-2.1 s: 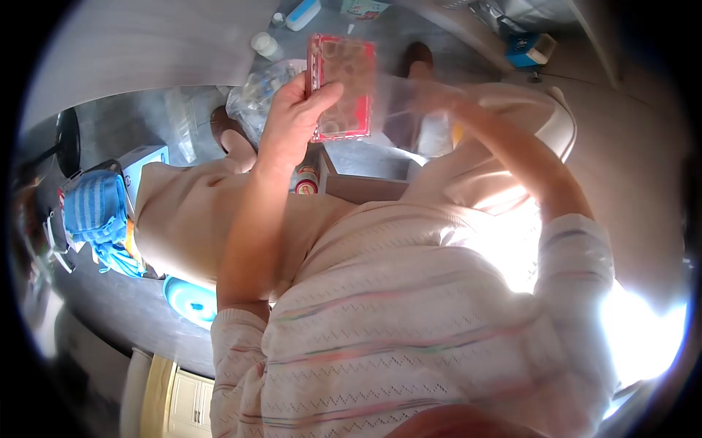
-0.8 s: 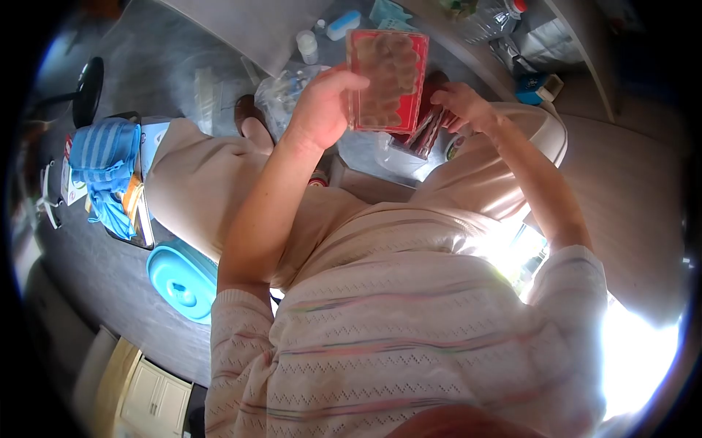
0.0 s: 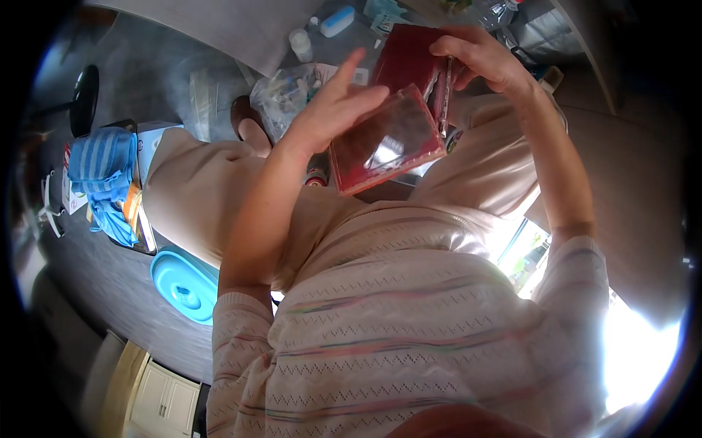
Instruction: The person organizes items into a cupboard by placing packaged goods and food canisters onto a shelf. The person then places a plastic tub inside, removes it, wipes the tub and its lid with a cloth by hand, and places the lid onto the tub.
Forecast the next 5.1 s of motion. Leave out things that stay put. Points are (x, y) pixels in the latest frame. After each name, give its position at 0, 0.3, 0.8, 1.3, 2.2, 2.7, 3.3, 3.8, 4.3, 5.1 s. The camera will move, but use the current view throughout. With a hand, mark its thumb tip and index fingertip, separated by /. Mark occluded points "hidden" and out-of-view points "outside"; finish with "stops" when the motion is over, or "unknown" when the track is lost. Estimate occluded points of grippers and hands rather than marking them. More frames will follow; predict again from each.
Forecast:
red-backed clear box of round brown slices: (387, 140) (387, 138) (273, 126) (277, 127) (280, 128) (290, 128) (291, 131) (288, 122) (288, 128) (302, 119)
red-backed clear box of long tan slices: (406, 64) (397, 69) (350, 59) (355, 58) (352, 54) (352, 56) (349, 56) (351, 45) (361, 52) (372, 68)
red-backed clear box of dark contents: (443, 93) (418, 84) (444, 89) (445, 88) (415, 69) (419, 68) (420, 69) (444, 58) (432, 64) (437, 75)
left hand: (379, 86)/(366, 59) (390, 79)/(390, 73) (323, 49)/(393, 63) (314, 50)/(391, 76) (313, 55)/(370, 71) (321, 56)/(381, 64) (322, 57)/(375, 63) (318, 44)/(374, 55) (321, 45)/(391, 56) (341, 56)/(396, 71)
right hand: (434, 46)/(428, 51) (385, 49)/(403, 52) (466, 38)/(451, 33) (479, 43)/(460, 31) (456, 24)/(432, 15) (460, 27)/(446, 0) (468, 40)/(453, 7) (473, 53)/(474, 4) (445, 34)/(425, 31) (437, 39)/(401, 48)

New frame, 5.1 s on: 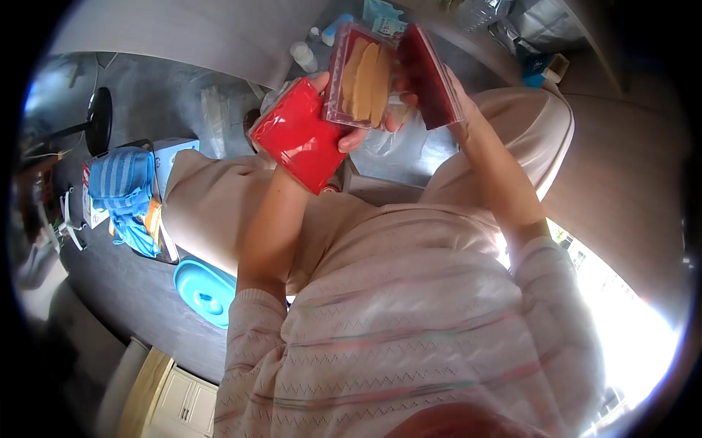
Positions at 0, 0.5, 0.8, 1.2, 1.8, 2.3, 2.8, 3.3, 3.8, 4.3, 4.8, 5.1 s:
red-backed clear box of round brown slices: (299, 135) (334, 109) (329, 99) (337, 94) hidden hidden hidden hidden hidden hidden hidden hidden
red-backed clear box of long tan slices: (361, 79) (380, 75) (386, 78) (355, 100) (303, 77) (329, 44) (332, 43) (332, 42) (335, 45) hidden hidden hidden
red-backed clear box of dark contents: (430, 77) (407, 78) (413, 84) (382, 103) (333, 80) (342, 79) (344, 75) (343, 76) (353, 89) (339, 89) (331, 84) (328, 83)
red-backed clear box of round yellow pieces: hidden hidden hidden hidden hidden (396, 82) (396, 82) (385, 70) (393, 71) (410, 76) (415, 64) (408, 66)
translucent plastic bag: (389, 137) (389, 137) (389, 137) (389, 137) (386, 115) (398, 116) (394, 98) (399, 85) (415, 87) (383, 121) stops
left hand: (329, 71)/(386, 79) (327, 73)/(353, 89) (313, 80)/(324, 88) (345, 72)/(348, 76) (321, 74)/(314, 62) (332, 75)/(328, 61) (334, 70)/(335, 60) (332, 71)/(334, 61) (338, 78)/(334, 64) (319, 80)/(324, 62) (304, 77)/(325, 60) (301, 82)/(327, 58)
right hand: (426, 41)/(392, 54) (412, 48)/(395, 58) (414, 54)/(397, 65) (379, 61)/(378, 72) (393, 119)/(390, 126) (395, 129)/(396, 128) (387, 102)/(388, 101) (382, 88)/(383, 86) (401, 96)/(401, 95) (431, 72)/(427, 55) (450, 72)/(444, 44) (444, 78)/(440, 46)

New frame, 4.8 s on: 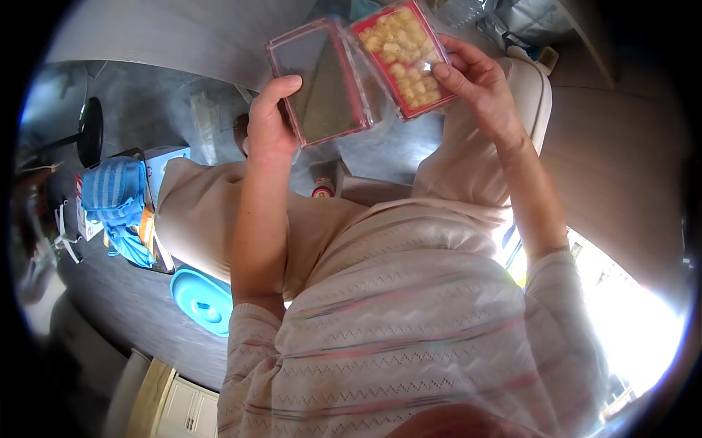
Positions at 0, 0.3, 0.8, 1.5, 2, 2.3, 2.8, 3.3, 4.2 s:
red-backed clear box of long tan slices: hidden hidden hidden (320, 66) (307, 74) (306, 76) (304, 41) (324, 47) (299, 31)
red-backed clear box of dark contents: (319, 84) (316, 84) (308, 84) (291, 103) (277, 100) (282, 103) (311, 112) (333, 118) (311, 95)
red-backed clear box of round yellow pieces: (403, 59) (395, 61) (390, 60) (392, 51) (393, 45) (395, 46) (381, 53) (373, 52) (388, 51)
left hand: (292, 79)/(312, 61) (288, 84)/(314, 59) (280, 89)/(308, 55) (266, 98)/(303, 54) (244, 96)/(286, 53) (254, 98)/(298, 55) (282, 115)/(321, 66) (303, 119)/(335, 68) (282, 101)/(305, 51)
right hand: (439, 68)/(432, 40) (433, 73)/(428, 42) (433, 78)/(424, 41) (438, 61)/(420, 42) (440, 52)/(419, 38) (441, 55)/(419, 42) (420, 61)/(409, 48) (392, 71)/(381, 54) (411, 65)/(410, 36)

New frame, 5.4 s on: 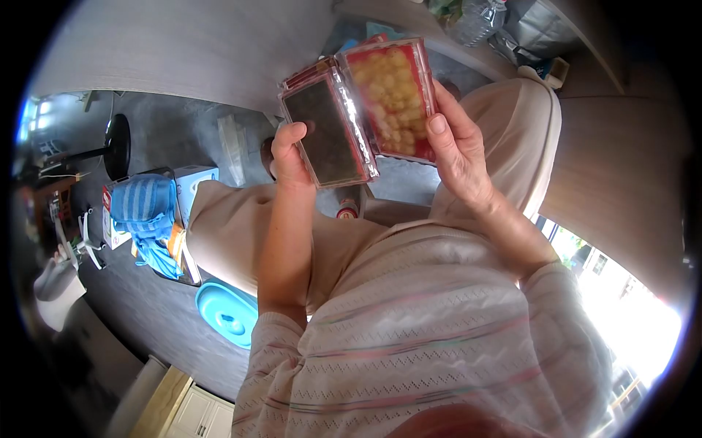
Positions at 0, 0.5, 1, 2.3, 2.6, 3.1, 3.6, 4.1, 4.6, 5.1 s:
red-backed clear box of long tan slices: (310, 72) (306, 75) (325, 79) (314, 107) (316, 110) (337, 120) (319, 116) (281, 127) (265, 130) (308, 117)
red-backed clear box of dark contents: (327, 128) (325, 130) (345, 138) (360, 145) (362, 141) (375, 140) (395, 119) (391, 122) stops
red-backed clear box of round yellow pieces: (392, 101) (387, 103) (407, 104) (409, 99) (403, 99) (395, 118) (375, 122) (360, 122) (357, 123) hidden
left hand: (304, 124)/(332, 87) (302, 126)/(331, 87) (325, 137)/(336, 99) (350, 157)/(349, 103) (348, 135)/(346, 110) (349, 121)/(352, 111) (314, 119)/(307, 94) (254, 106)/(300, 88) (262, 113)/(308, 91) (270, 102)/(284, 94)
right hand: (428, 119)/(419, 75) (417, 127)/(409, 77) (418, 106)/(413, 79) (390, 138)/(411, 78) (394, 121)/(402, 90) (385, 134)/(379, 117) (407, 111)/(389, 103) (406, 110)/(389, 102) stops

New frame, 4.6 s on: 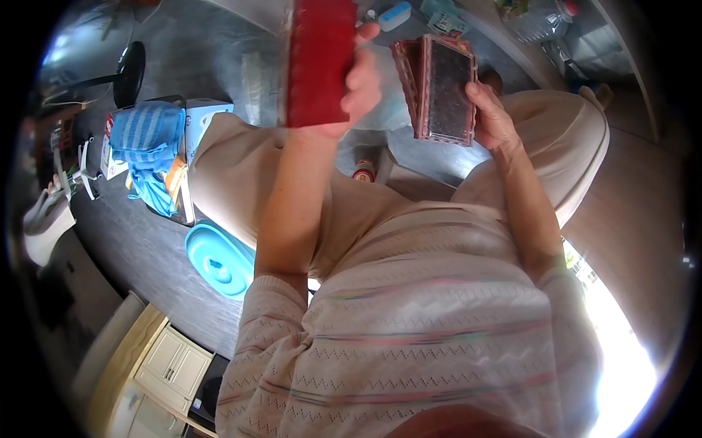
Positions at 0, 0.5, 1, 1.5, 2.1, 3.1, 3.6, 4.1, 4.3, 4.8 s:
red-backed clear box of round brown slices: hidden hidden hidden hidden hidden (393, 50) (399, 53) (432, 66) (448, 74) hidden
red-backed clear box of long tan slices: (318, 60) (372, 58) (380, 62) (402, 78) (396, 70) (324, 61) (337, 73) (368, 75) (393, 76) (417, 116)
red-backed clear box of dark contents: (449, 91) (444, 89) (442, 90) (453, 89) (418, 69) (353, 54) (366, 66) (400, 73) (425, 77) hidden
red-backed clear box of round yellow pieces: (412, 82) hidden hidden hidden (434, 67) (374, 51) (384, 60) (417, 69) (437, 76) hidden
translucent plastic bag: (384, 104) (384, 104) hidden hidden hidden (417, 81) (430, 86) (447, 93) (457, 88) (425, 95)
left hand: (318, 40)/(382, 29) (333, 29)/(349, 27) (340, 31)/(355, 27) (377, 49)/(386, 51) (370, 69)/(416, 51) (291, 44)/(323, 23) (294, 45)/(328, 27) (326, 41)/(352, 28) (380, 50)/(397, 46) (431, 112)/(419, 104)
right hand: (468, 85)/(447, 71) (465, 82)/(446, 69) (464, 82)/(445, 67) (458, 84)/(449, 67) (405, 139)/(459, 47) (357, 96)/(362, 91) (445, 105)/(451, 107) (459, 106)/(459, 103) (460, 104)/(459, 93) (461, 101)/(462, 81)

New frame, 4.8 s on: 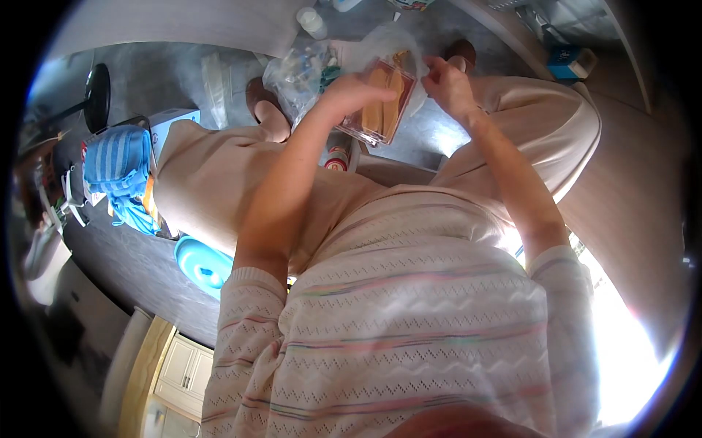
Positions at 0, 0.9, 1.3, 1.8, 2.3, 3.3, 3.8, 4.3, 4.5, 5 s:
translucent plastic bag: (386, 77) (379, 89) (345, 94) (373, 97) (397, 71) (384, 70) (349, 100) (417, 46) (424, 58) (427, 81)
left hand: (392, 96)/(380, 88) (402, 91)/(388, 81) (378, 63)/(376, 63) (385, 90)/(375, 88) (356, 84)/(357, 74) (416, 71)/(416, 73) (343, 28)/(350, 23) (370, 61)/(341, 13) (402, 79)/(391, 22) (417, 73)/(416, 76)
right hand: (426, 79)/(426, 57) (404, 102)/(401, 100) (374, 147)/(369, 147) (421, 91)/(420, 89) (464, 81)/(463, 73) (428, 102)/(430, 44) (365, 92)/(371, 91) (437, 46)/(439, 61) (441, 59)/(442, 71) (438, 67)/(430, 51)

